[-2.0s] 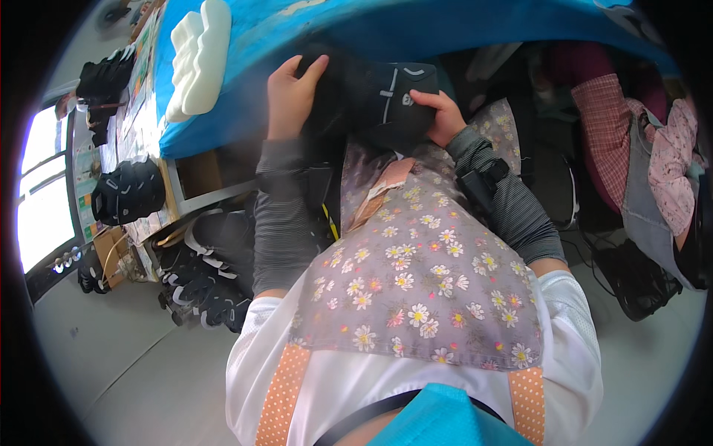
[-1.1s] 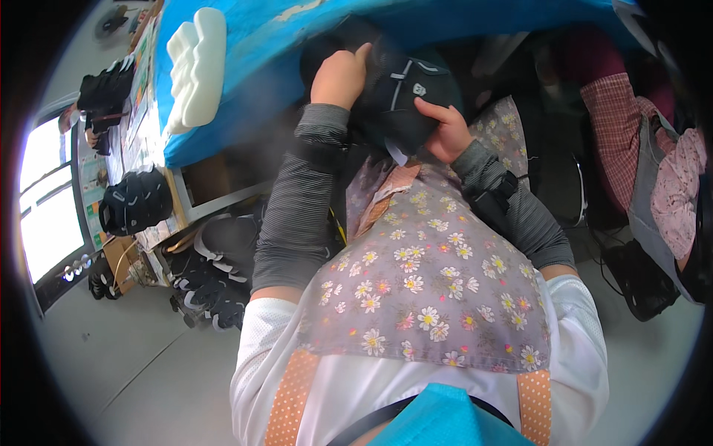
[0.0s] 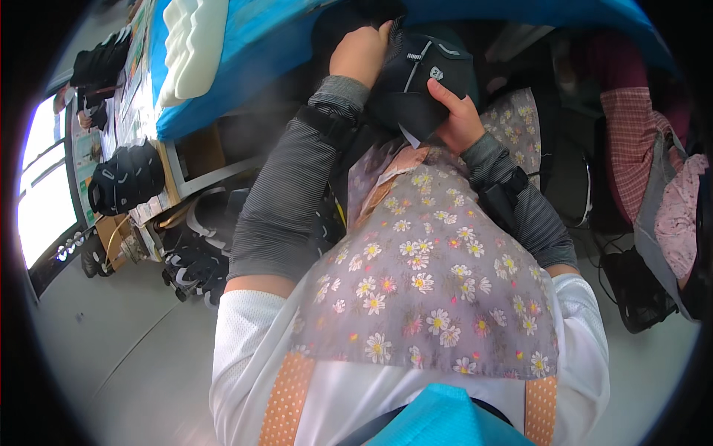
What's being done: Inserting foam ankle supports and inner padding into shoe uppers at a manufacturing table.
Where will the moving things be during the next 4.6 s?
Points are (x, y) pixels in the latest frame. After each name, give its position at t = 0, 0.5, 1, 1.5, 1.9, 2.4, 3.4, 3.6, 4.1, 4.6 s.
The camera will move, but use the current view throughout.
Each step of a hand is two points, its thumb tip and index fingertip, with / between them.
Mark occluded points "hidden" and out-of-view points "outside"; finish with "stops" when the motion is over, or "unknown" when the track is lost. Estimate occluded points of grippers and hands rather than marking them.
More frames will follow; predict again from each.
black shoe upper: (399, 71) (397, 72) (400, 71) (397, 72) (397, 71) (393, 72) (385, 80) (396, 73) (404, 78) (402, 78)
left hand: (390, 28)/(374, 43) (377, 37)/(377, 26) (388, 25)/(367, 43) (386, 27)/(373, 40) (388, 28)/(370, 43) (372, 25)/(367, 40) (333, 85)/(321, 70) (342, 28)/(330, 13) (377, 26)/(363, 25) (372, 21)/(354, 9)
right hand: (432, 80)/(419, 72) (426, 84)/(413, 73) (429, 85)/(419, 72) (429, 84)/(416, 72) (425, 84)/(416, 72) (421, 103)/(411, 90) (416, 116)/(411, 98) (447, 93)/(438, 76) (443, 82)/(429, 70) (442, 76)/(424, 75)

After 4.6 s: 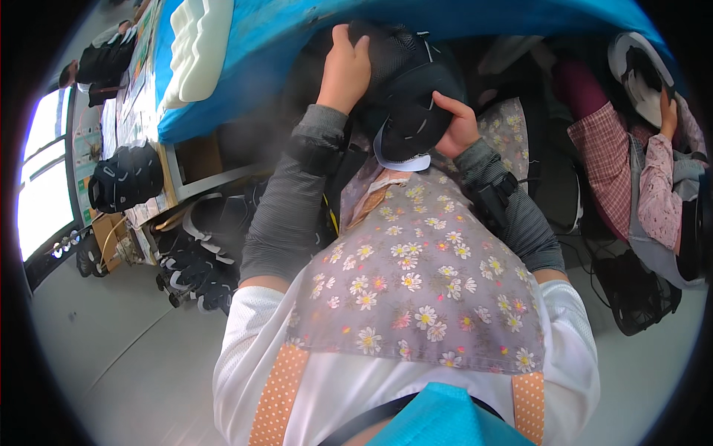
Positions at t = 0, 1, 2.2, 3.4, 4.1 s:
black shoe upper: (397, 91) (400, 102) (397, 105) (396, 107) (401, 100)

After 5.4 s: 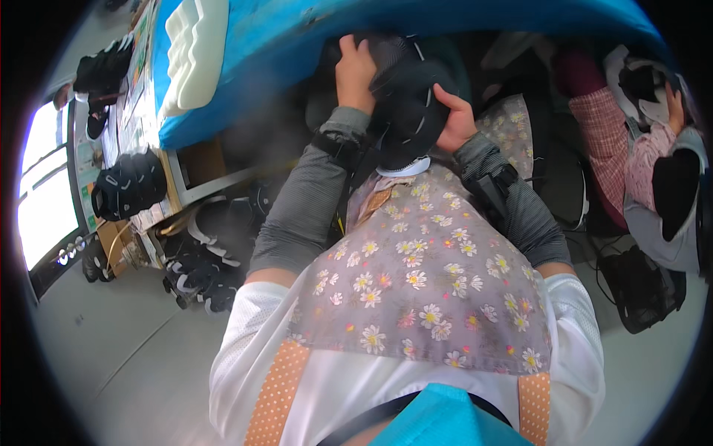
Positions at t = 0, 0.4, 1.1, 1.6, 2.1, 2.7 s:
black shoe upper: (399, 96) (399, 92) (400, 89) (396, 95) (400, 92) (358, 86)
left hand: (364, 38)/(351, 36) (357, 37)/(340, 35) (357, 37)/(342, 36) (358, 40)/(343, 37) (370, 40)/(356, 36) (302, 45)/(282, 41)
right hand: (437, 81)/(411, 80) (431, 82)/(409, 85) (429, 81)/(411, 80) (438, 85)/(411, 81) (440, 81)/(416, 80) (469, 73)/(404, 74)

